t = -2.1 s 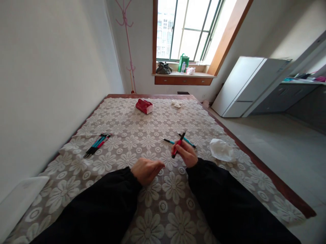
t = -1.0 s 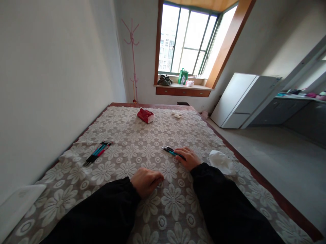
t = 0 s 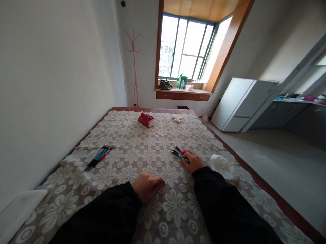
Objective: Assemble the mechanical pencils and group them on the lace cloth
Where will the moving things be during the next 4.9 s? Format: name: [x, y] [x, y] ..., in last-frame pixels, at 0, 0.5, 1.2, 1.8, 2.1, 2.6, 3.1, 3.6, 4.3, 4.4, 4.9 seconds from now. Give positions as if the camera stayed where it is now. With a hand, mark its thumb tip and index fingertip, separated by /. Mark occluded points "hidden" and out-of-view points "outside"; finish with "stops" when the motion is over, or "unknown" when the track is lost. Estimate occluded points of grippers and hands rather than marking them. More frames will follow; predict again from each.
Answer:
red mechanical pencil: [181, 152] [182, 153] [191, 151] [191, 153] [191, 154] [190, 153] [191, 154] stops
blue mechanical pencil: [179, 155] [180, 154] [189, 153] stops
blue mechanical pencil: [180, 155] [181, 154] [190, 153] stops
right hand: [184, 158]/[183, 158] [184, 157]/[184, 158] [190, 158]/[187, 152] [198, 169]/[187, 156] [196, 168]/[187, 157] [196, 166]/[187, 156] [196, 167]/[186, 157] [196, 167]/[186, 156] [194, 164]/[189, 154] [196, 159]/[192, 154] [195, 158]/[194, 159]

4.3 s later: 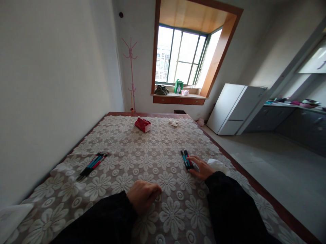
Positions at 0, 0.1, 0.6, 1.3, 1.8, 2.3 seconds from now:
red mechanical pencil: [97, 165] [97, 165] [97, 165] [97, 165] [97, 165] [101, 159]
left hand: [159, 191]/[160, 194] [159, 191]/[160, 194] [159, 191]/[161, 194] [159, 191]/[160, 193] [154, 184]/[156, 185] [105, 160]/[102, 159]
right hand: [191, 169]/[186, 159] [193, 164]/[189, 159] [192, 163]/[191, 163] [194, 163]/[193, 161] [193, 162]/[190, 160] [190, 159]/[188, 155]

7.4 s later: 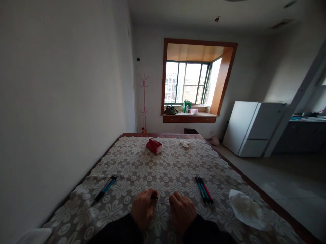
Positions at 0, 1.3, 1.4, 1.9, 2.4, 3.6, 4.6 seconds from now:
left hand: [154, 199]/[158, 198] [157, 205]/[160, 203] [157, 205]/[160, 202] [157, 205]/[161, 201] [157, 206]/[161, 202] [149, 207]/[158, 200] [155, 203]/[158, 200]
right hand: [173, 204]/[170, 205] [176, 202]/[173, 200] [177, 200]/[174, 199] [169, 209]/[164, 208] [180, 200]/[173, 195] [174, 207]/[170, 203] [173, 202]/[171, 202]

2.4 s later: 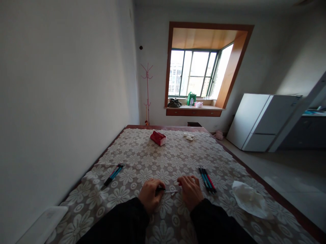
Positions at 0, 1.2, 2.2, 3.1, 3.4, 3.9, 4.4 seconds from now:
left hand: [162, 193]/[165, 190] [154, 193]/[163, 187] [160, 190]/[162, 188] [162, 191]/[164, 190] stops
right hand: [184, 189]/[177, 183] [178, 194]/[174, 191] [177, 190]/[175, 190] [177, 191]/[176, 191] stops

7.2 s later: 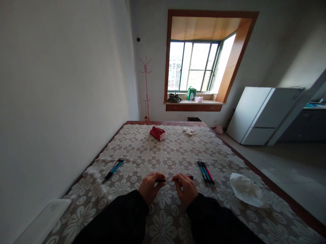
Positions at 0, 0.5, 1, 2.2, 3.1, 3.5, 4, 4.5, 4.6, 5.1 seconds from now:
left hand: [164, 184]/[165, 180] [164, 185]/[165, 181] [165, 187]/[166, 183] [164, 184]/[168, 185] [165, 185]/[168, 185] [165, 185]/[168, 185] [165, 185]/[168, 185] [162, 190]/[171, 185] [164, 191]/[172, 186] [168, 189]/[168, 191]
right hand: [177, 181]/[172, 183] [176, 182]/[172, 184] [174, 185]/[168, 184] [177, 178]/[176, 177] [175, 183]/[176, 182] [176, 182]/[178, 182] [176, 182]/[178, 182] [176, 187]/[176, 190] [175, 187]/[176, 191] [180, 183]/[176, 181]

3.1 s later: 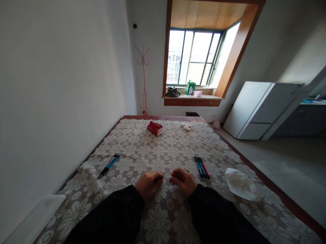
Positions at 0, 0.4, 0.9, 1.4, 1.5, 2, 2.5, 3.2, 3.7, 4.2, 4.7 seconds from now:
red mechanical pencil: [181, 172] [181, 172] [181, 172] [181, 172] [181, 172] [179, 172] [171, 180] [168, 181] [168, 182] [168, 179] [172, 183]
left hand: [161, 180]/[164, 180] [161, 180]/[164, 179] [161, 179]/[164, 179] [158, 184]/[167, 179] [160, 186]/[168, 180] [163, 183]/[164, 185] [163, 182]/[162, 184] [156, 186]/[169, 176] [160, 180]/[162, 181] [164, 181]/[167, 180] [167, 183]/[169, 181]
right hand: [171, 178]/[172, 177] [172, 177]/[174, 177] [172, 177]/[174, 177] [172, 181]/[172, 184] [171, 182]/[171, 186] [176, 178]/[172, 175] [171, 181]/[169, 182] [172, 182]/[167, 181] [171, 181]/[167, 181] [168, 183]/[167, 180] [170, 186]/[170, 181]

